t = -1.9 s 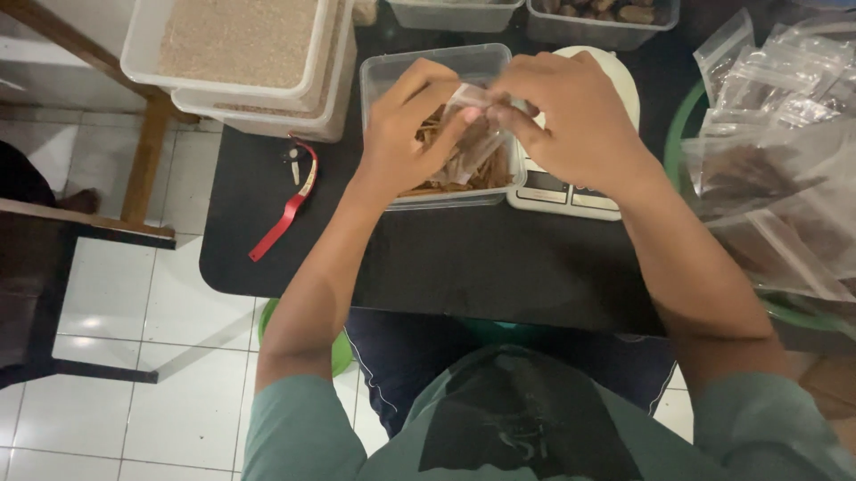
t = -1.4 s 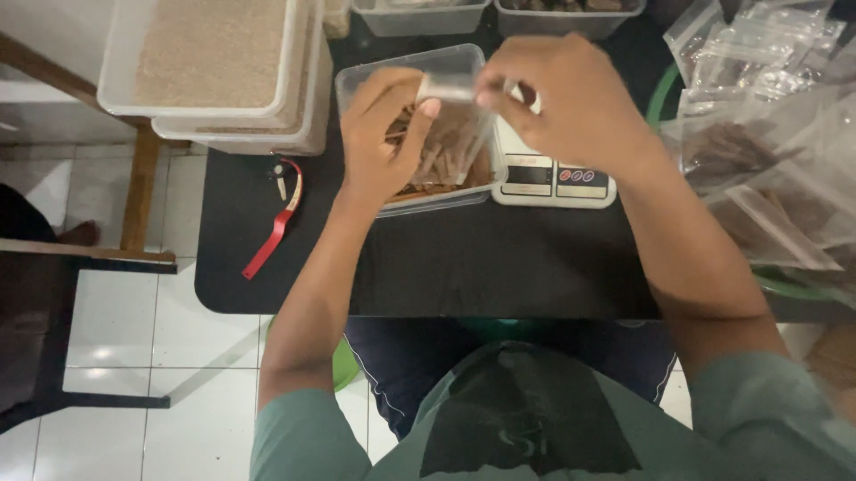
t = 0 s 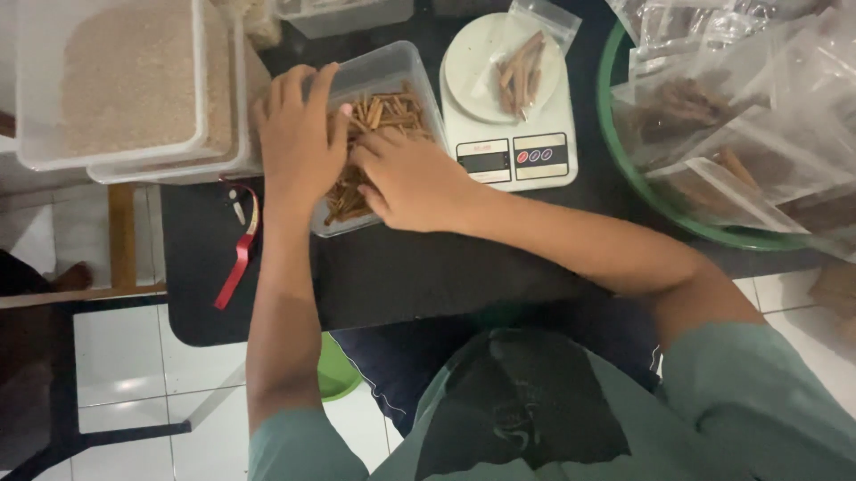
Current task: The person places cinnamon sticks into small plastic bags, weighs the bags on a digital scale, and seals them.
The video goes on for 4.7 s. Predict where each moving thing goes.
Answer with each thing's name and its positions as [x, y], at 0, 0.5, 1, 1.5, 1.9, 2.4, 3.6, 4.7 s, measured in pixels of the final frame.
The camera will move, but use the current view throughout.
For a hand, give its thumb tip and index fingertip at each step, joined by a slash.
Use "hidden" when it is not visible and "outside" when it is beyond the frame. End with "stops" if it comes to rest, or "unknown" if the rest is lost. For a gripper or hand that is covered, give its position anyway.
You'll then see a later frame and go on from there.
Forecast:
small clear zip bag of cinnamon sticks: [527, 64] [527, 64] [527, 64] [527, 64] [527, 47] [488, 29] [379, 95] [376, 122]
left hand: [341, 105]/[334, 68] [349, 109]/[332, 66] [345, 106]/[333, 67] [476, 101]/[452, 60] [545, 110]/[518, 32] [493, 92]/[476, 17] [418, 118]/[372, 41] [426, 143]/[372, 100]
right hand: [361, 189]/[352, 158] [353, 193]/[370, 189] [355, 195]/[361, 178] [369, 202]/[358, 178] [386, 202]/[384, 197] [355, 193]/[357, 176] [384, 99]/[422, 111] [374, 111]/[400, 133]

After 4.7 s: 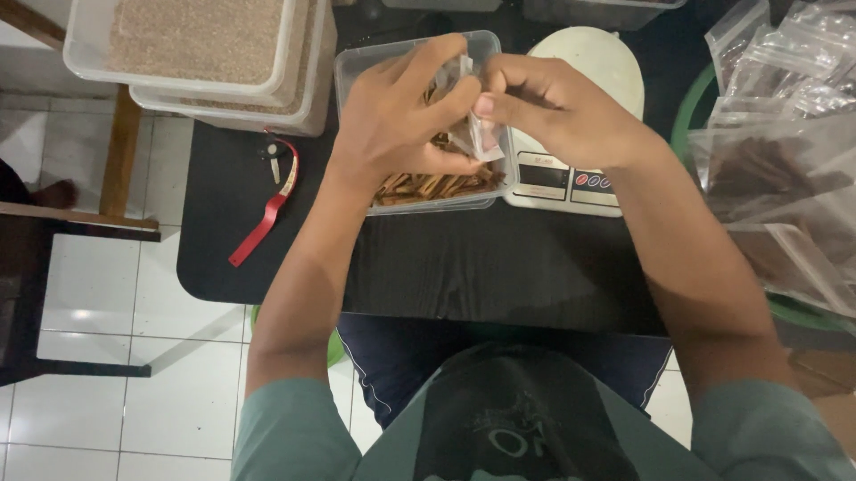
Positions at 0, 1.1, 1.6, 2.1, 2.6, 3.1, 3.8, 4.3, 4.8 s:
small clear zip bag of cinnamon sticks: [468, 114] [433, 75] [443, 84] [454, 94] [465, 105] [455, 93] [459, 107] stops
left hand: [502, 147]/[465, 89] [474, 90]/[425, 18] unknown
right hand: [477, 103]/[493, 132] [475, 159]/[486, 146] [476, 154]/[490, 145] [548, 45]/[550, 54] [473, 82]/[495, 87] [490, 88]/[484, 96] [503, 69]/[508, 84] [480, 104]/[494, 106] [485, 92]/[500, 91]

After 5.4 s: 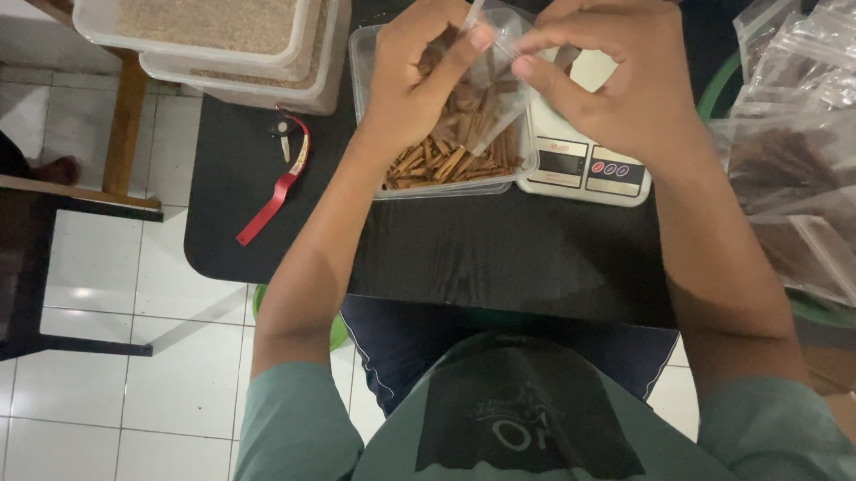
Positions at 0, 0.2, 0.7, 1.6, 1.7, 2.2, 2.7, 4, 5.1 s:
small clear zip bag of cinnamon sticks: [484, 83] [481, 83] [479, 87] [474, 97] [475, 97] [471, 90] [510, 38] [615, 64] [615, 64]
left hand: [482, 35]/[464, 57] [481, 41]/[488, 38] [498, 48]/[504, 55] [496, 47]/[502, 63] [504, 59]/[502, 64] [487, 43]/[489, 51] [483, 65]/[494, 50] [488, 124]/[495, 73] [479, 94]/[478, 97]
right hand: [508, 53]/[517, 55] [512, 59]/[530, 72] [510, 62]/[522, 67] [510, 56]/[513, 68] [506, 56]/[514, 70] [506, 43]/[533, 72] outside [463, 210]/[467, 197] [473, 209]/[470, 212]

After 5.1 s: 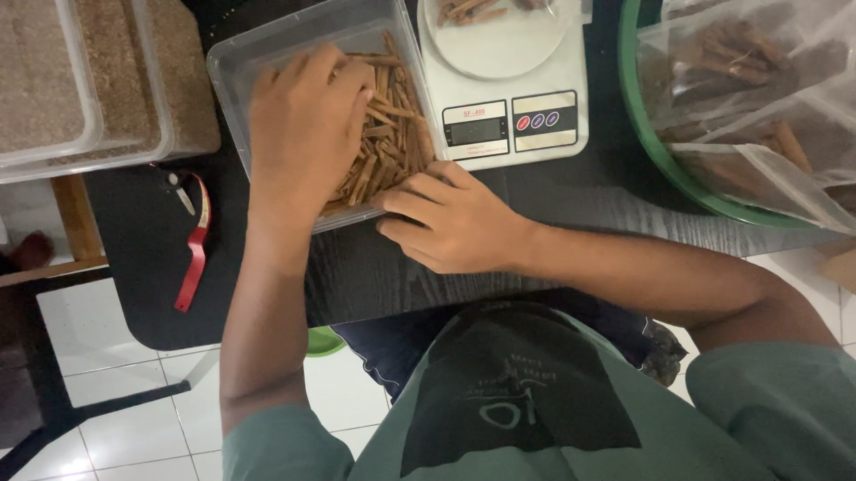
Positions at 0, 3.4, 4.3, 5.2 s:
small clear zip bag of cinnamon sticks: [498, 8] outside outside hidden
left hand: [361, 85]/[362, 89] [737, 225]/[819, 52] [723, 175]/[732, 75] [717, 199]/[730, 83]
right hand: [391, 222]/[389, 226] outside outside outside

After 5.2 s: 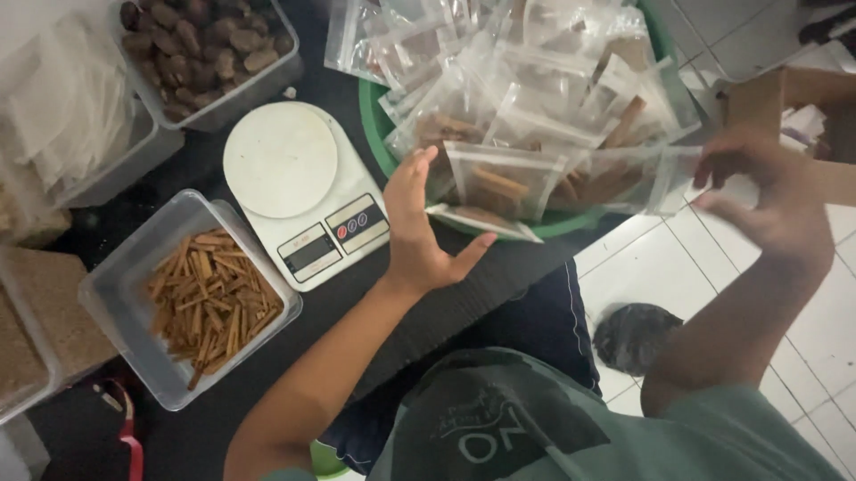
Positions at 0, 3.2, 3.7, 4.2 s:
right hand: [692, 194]/[699, 163] [32, 95]/[44, 78] outside outside

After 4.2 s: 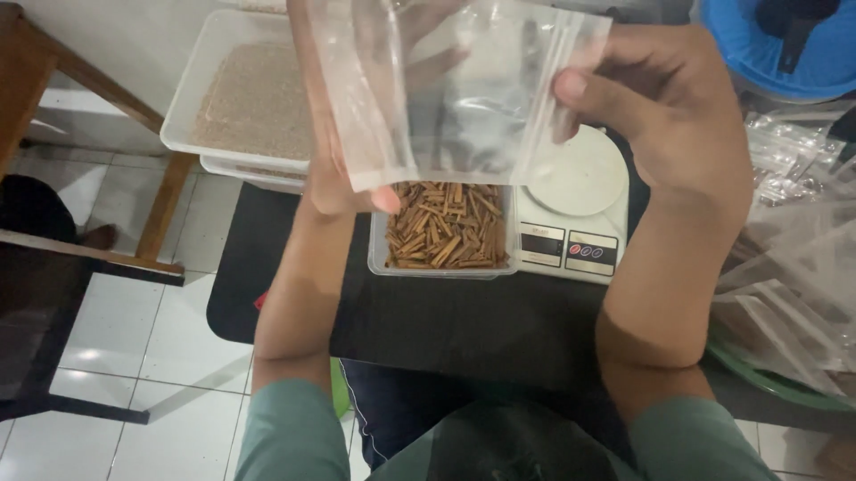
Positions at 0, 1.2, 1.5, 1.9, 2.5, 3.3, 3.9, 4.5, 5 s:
larger empty clear zip pouch: [455, 94] [518, 141] [513, 145] [511, 142] [500, 120] [506, 100] [501, 94] [497, 73] [512, 117]
left hand: [381, 197]/outside [545, 208]/[558, 127] [531, 206]/[548, 134] [524, 204]/[528, 128] [518, 181]/[537, 116] [505, 136]/[479, 117] [477, 133]/[475, 121] [474, 105]/[476, 99] [529, 186]/[539, 62]
right hand: [554, 76]/[550, 115] [504, 159]/[570, 161] [501, 172]/[554, 166] [501, 164]/[540, 162] [517, 120]/[531, 140] [515, 115]/[528, 129] [503, 123]/[553, 124] [503, 83]/[518, 67] unknown

